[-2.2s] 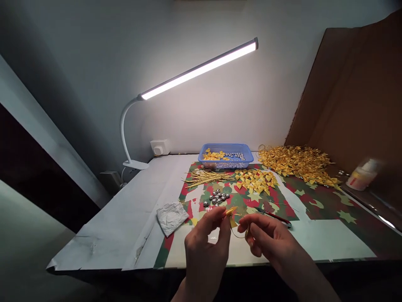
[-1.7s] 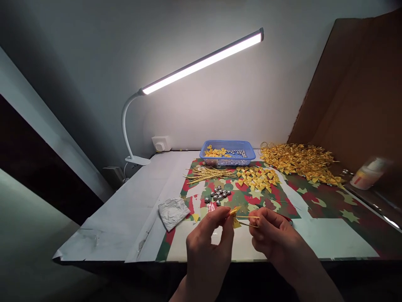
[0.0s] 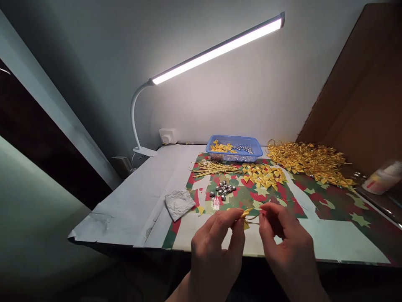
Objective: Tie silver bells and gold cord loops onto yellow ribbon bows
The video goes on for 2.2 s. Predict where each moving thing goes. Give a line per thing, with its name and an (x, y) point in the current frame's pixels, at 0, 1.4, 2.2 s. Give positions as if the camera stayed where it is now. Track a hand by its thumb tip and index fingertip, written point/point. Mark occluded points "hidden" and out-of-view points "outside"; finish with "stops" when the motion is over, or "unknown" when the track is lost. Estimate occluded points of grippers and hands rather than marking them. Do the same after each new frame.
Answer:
yellow ribbon bow with gold cord loop: (246, 214) (276, 197) (306, 170)
left hand: (237, 219)/(245, 216) (237, 213)/(239, 200) (235, 214)/(239, 204)
right hand: (257, 218)/(258, 212) (284, 181)/(282, 179) (306, 156)/(305, 158)

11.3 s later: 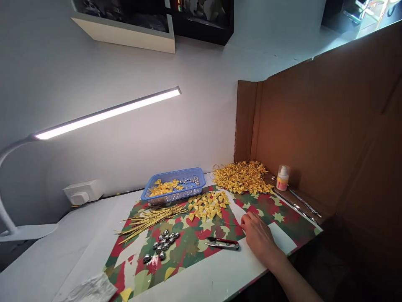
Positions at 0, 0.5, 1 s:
thin yellow thread: (239, 225) (212, 263) (205, 276)
right hand: (239, 221)/(242, 226) (229, 264)/(220, 274) (220, 272)/(213, 282)

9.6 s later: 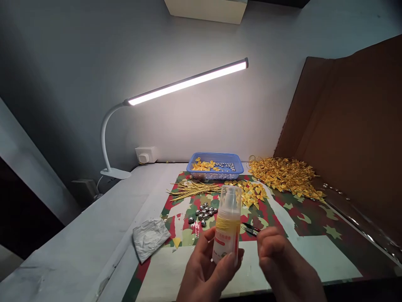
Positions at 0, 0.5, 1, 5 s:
small white bottle wound with yellow thread: (227, 226) (245, 236) (237, 232) (162, 252)
right hand: (259, 253)/(259, 265) (243, 246)/(237, 229) (288, 228)/(287, 217) (285, 205)/(267, 185)

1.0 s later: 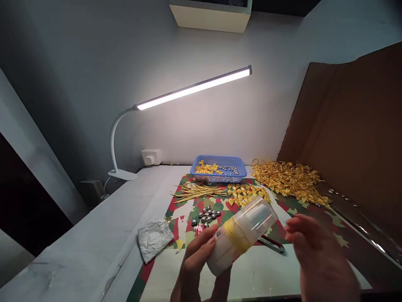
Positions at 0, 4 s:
small white bottle wound with yellow thread: (240, 235) (170, 250)
left hand: (221, 259)/(217, 245) (173, 217)/(208, 219)
right hand: (291, 233)/(290, 221) (288, 209)/(271, 188)

